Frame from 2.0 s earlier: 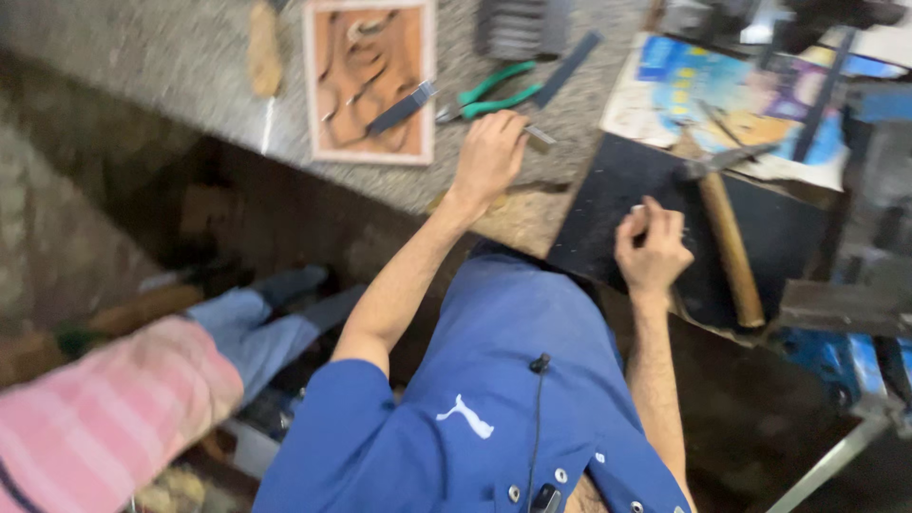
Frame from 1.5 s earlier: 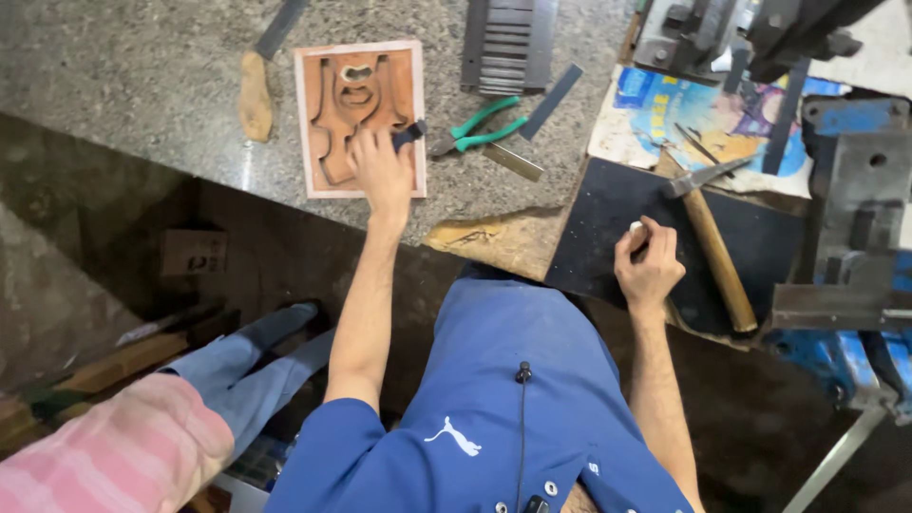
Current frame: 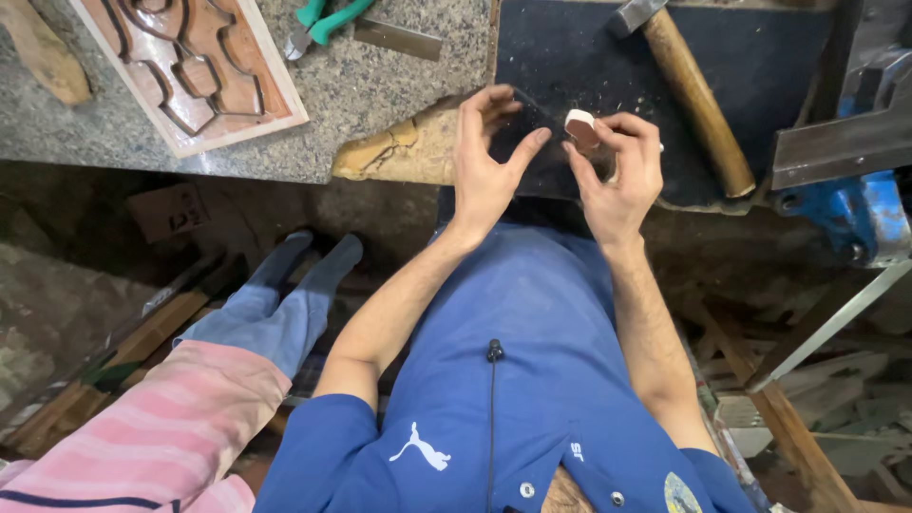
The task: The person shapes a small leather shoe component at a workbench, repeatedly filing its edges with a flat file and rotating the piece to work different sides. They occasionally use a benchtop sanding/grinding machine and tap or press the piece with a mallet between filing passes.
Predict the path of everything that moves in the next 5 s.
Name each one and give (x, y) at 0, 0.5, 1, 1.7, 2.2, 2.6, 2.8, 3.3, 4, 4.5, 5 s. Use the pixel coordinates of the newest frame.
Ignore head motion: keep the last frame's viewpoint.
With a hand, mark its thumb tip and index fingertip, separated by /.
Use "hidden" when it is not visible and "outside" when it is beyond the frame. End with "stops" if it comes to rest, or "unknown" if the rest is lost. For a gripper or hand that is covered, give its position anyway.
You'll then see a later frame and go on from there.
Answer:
dark bent steel strip: (536, 110) (545, 131) (549, 127) (641, 76) (665, 93) (682, 114) (638, 128) (618, 163) (625, 180) (623, 181) (606, 171)
small curved brown template piece with white edges: (581, 130) (584, 140) (571, 122) (614, 129) (623, 154) (624, 167) (617, 164) (643, 161) (648, 190) (646, 189) (629, 178)
left hand: (541, 134)/(506, 94) (541, 137)/(527, 117) (552, 139)/(562, 112) (575, 154)/(578, 127) (581, 174)/(582, 146) (575, 173)/(585, 149) (587, 177)/(593, 147) (616, 180)/(627, 141) (615, 208)/(639, 165) (612, 210)/(642, 161) (600, 202)/(625, 146)
right hand: (569, 146)/(597, 127) (575, 151)/(606, 143) (569, 147)/(585, 143) (605, 150)/(643, 103) (614, 172)/(658, 134) (609, 184)/(666, 147) (606, 173)/(650, 146) (627, 169)/(645, 146) (654, 204)/(640, 189) (656, 198)/(641, 189) (643, 184)/(629, 173)

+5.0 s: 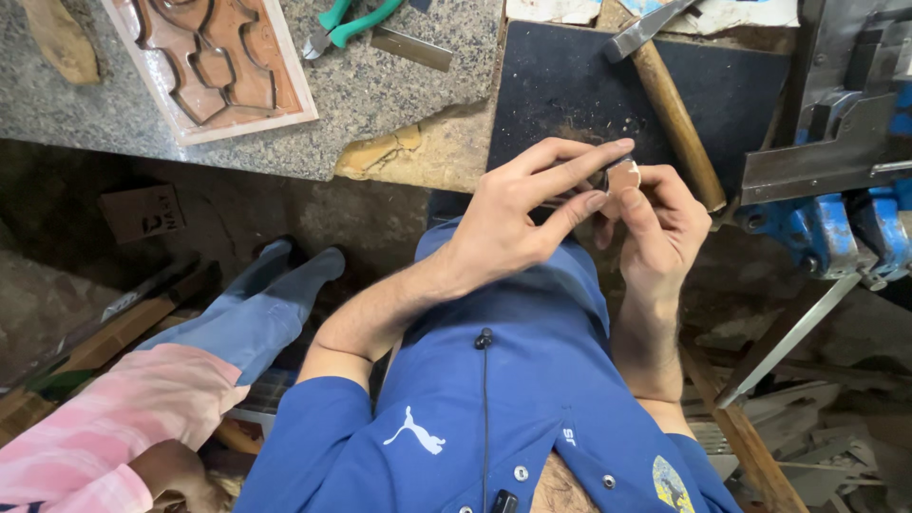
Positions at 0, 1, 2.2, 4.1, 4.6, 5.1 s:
dark bent steel strip: (604, 171) (636, 84) (852, 11) hidden hidden (894, 19)
small curved brown template piece with white edges: (621, 182) (591, 141) hidden hidden hidden hidden
long steel lever of the blue bending machine: (788, 341) (788, 341) (723, 346) (717, 328) (728, 329) (736, 324)
left hand: (597, 199)/(623, 147) (622, 103)/(637, 82) (835, 14)/outside unknown
right hand: (633, 189)/(620, 180) (690, 175)/(704, 173) (721, 400)/(731, 420) (701, 372)/(713, 382) (709, 379)/(721, 389) (705, 363)/(727, 371)

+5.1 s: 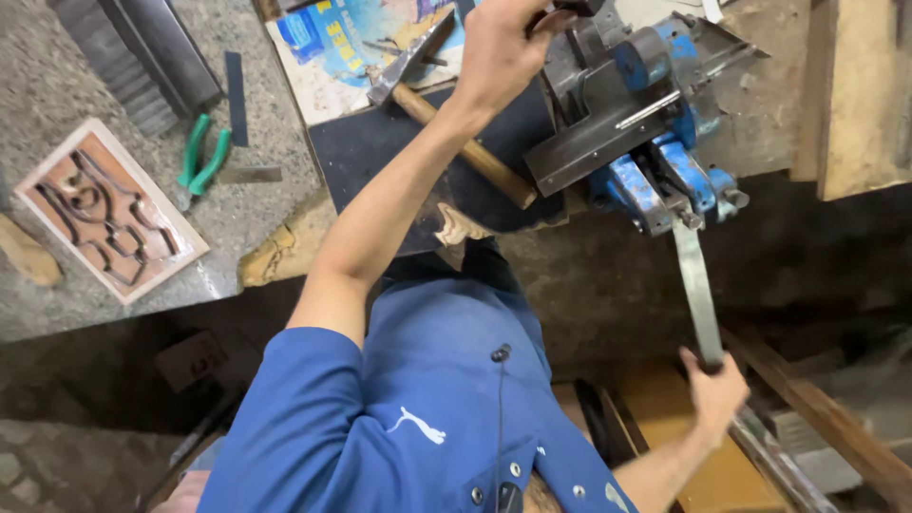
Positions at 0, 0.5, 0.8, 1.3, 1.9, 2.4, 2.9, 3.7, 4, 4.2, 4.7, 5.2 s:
dark bent steel strip: (573, 7) (391, 168) (330, 201) (319, 174) (327, 208) (333, 251) (338, 251) (449, 184) (490, 168) (522, 71) (571, 7) hidden
small curved brown template piece with white edges: hidden hidden (430, 184) (420, 172) (387, 183) (389, 192) (394, 195) hidden hidden hidden hidden hidden
long steel lever of the blue bending machine: (698, 296) (690, 301) (690, 301) (690, 301) (690, 301) (690, 301) (690, 301) (690, 301) (690, 301) (690, 301) (700, 317) (694, 324)
left hand: (569, 22)/outside (392, 148)/(387, 100) (325, 175)/(314, 133) (324, 189)/(309, 148) (334, 215)/(317, 172) (334, 219)/(312, 186) (343, 221)/(319, 190) (391, 208)/(388, 186) (450, 195)/(453, 175) (484, 151)/(483, 135) (553, 37)/(553, 24) (549, 43)/(555, 31)
right hand: (692, 346)/(721, 348) (411, 178)/(413, 154) (415, 174)/(424, 148) (398, 176)/(403, 151) (357, 189)/(360, 162) (358, 194)/(362, 168) (369, 202)/(374, 176) (463, 171)/(437, 147) (509, 138)/(507, 109) (611, 194)/(668, 165) (703, 370)/(724, 381) (714, 376)/(730, 383)

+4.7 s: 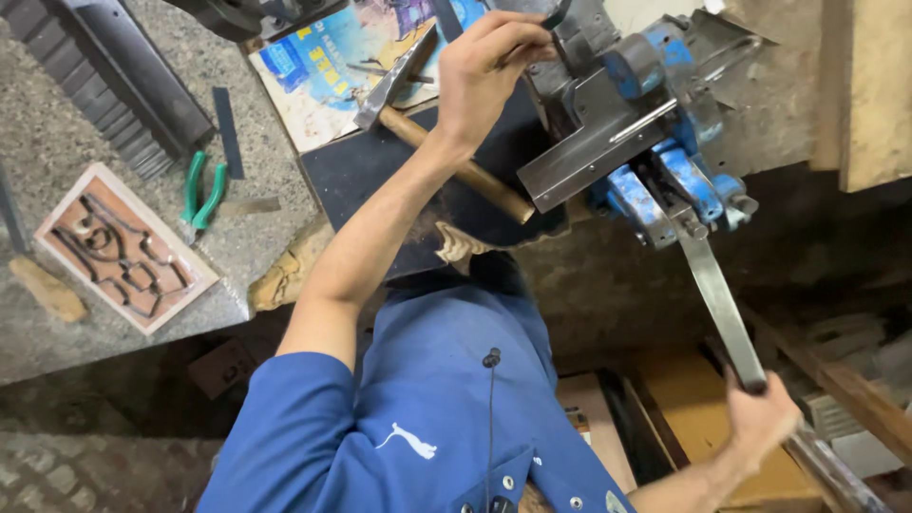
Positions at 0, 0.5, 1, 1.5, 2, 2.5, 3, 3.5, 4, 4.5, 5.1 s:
dark bent steel strip: (557, 14) hidden hidden hidden (529, 47) (333, 208) (345, 210) (390, 170) (376, 166) (383, 213) (374, 269)
small curved brown template piece with white edges: hidden hidden (423, 187) (423, 187) (423, 187) (423, 187) (433, 177) (441, 169) (427, 193) (402, 199) (403, 226)
long steel lever of the blue bending machine: (721, 311) (715, 317) (708, 315) (715, 305) (699, 316) stops
left hand: (541, 46)/(539, 33) (539, 50)/(544, 37) (535, 56)/(543, 41) (535, 48)/(537, 43) (476, 136)/(470, 123) (312, 239)/(291, 202) (296, 184)/(292, 169) (395, 179)/(379, 149) (373, 183)/(370, 145) (389, 229)/(373, 175) (381, 260)/(364, 205)
right hand: (726, 365)/(749, 377) (738, 371)/(756, 378) (724, 369)/(747, 372) (717, 357)/(743, 366) (667, 227)/(726, 202) (384, 205)/(344, 194) (407, 185)/(411, 136) (441, 181)/(443, 148) (428, 196)/(437, 175) (410, 201)/(399, 169) (411, 239)/(420, 206)

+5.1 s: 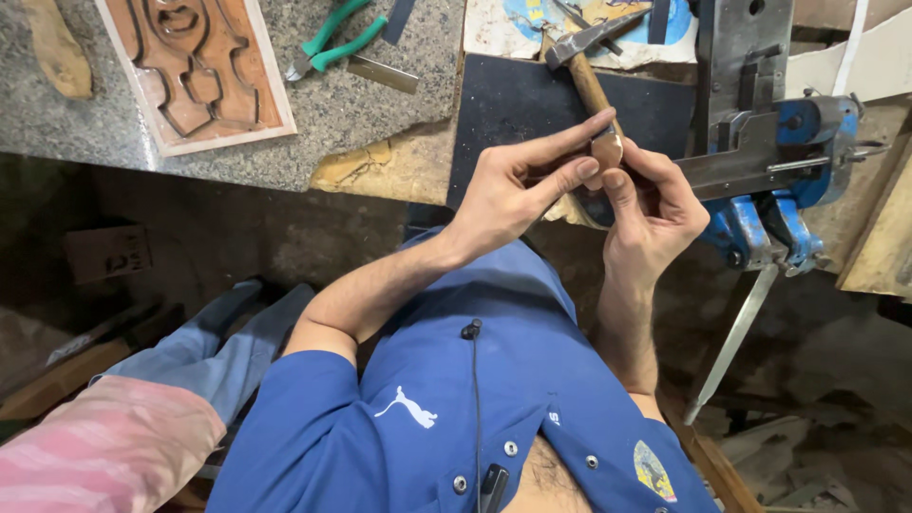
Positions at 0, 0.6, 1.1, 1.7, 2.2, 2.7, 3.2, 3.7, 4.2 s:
dark bent steel strip: (573, 178) (560, 195) (558, 197) (544, 188) (620, 84) (626, 89) (625, 94) (552, 86) (522, 123)
small curved brown template piece with white edges: (606, 154) (604, 160) (597, 162) (588, 156) (609, 134) (615, 145) (617, 150) (546, 136) (546, 136)
left hand: (590, 172)/(606, 114) (577, 169)/(598, 121) (576, 163)/(595, 121) (564, 157)/(576, 124) (567, 163)/(574, 130) (578, 171)/(586, 138) (578, 178)/(585, 148) (512, 139)/(526, 125) (493, 115)/(511, 107)
right hand: (608, 168)/(629, 143) (610, 172)/(632, 145) (599, 175)/(627, 144) (600, 166)/(609, 139) (615, 143)/(603, 128) (623, 156)/(618, 141) (623, 162)/(616, 144) (567, 134)/(604, 101) (532, 126)/(535, 123)

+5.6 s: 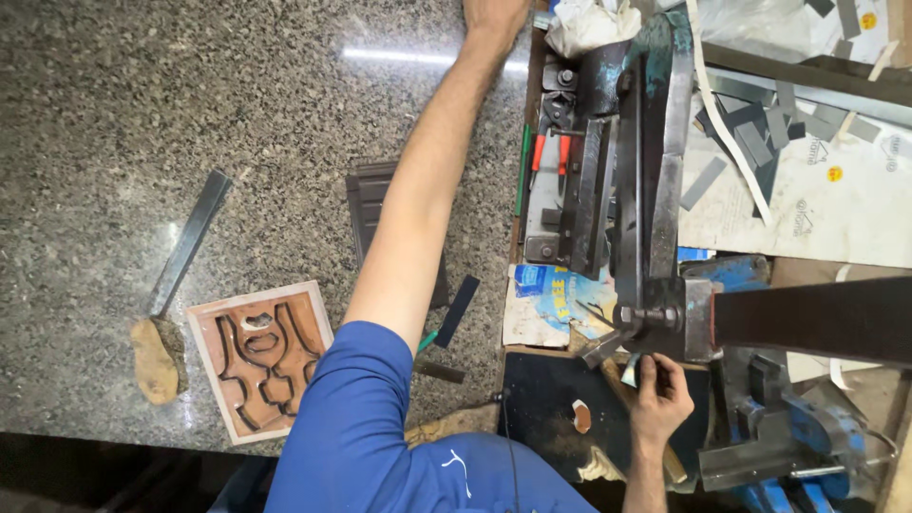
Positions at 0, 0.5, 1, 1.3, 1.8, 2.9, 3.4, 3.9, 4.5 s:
dark bent steel strip: (633, 370) (635, 370) (648, 361) (605, 370) (621, 323) (735, 276) (728, 292) (639, 452) (602, 490)
small curved brown template piece with white edges: (581, 416) (581, 416) (581, 416) (581, 416) (581, 416) (581, 416) (581, 416) (581, 416) outside
hammer with wooden handle: (630, 405) (630, 405) (630, 405) (630, 405) (627, 397) (715, 344) (679, 380) (651, 412) (651, 412)
right hand: (648, 357)/(652, 355) (649, 361)/(653, 357) (653, 368)/(658, 362) (613, 386)/(621, 381) (601, 367)/(631, 350) (690, 278)/(724, 277) (644, 368)/(636, 364) (587, 388)/(613, 376) outside/(653, 485)

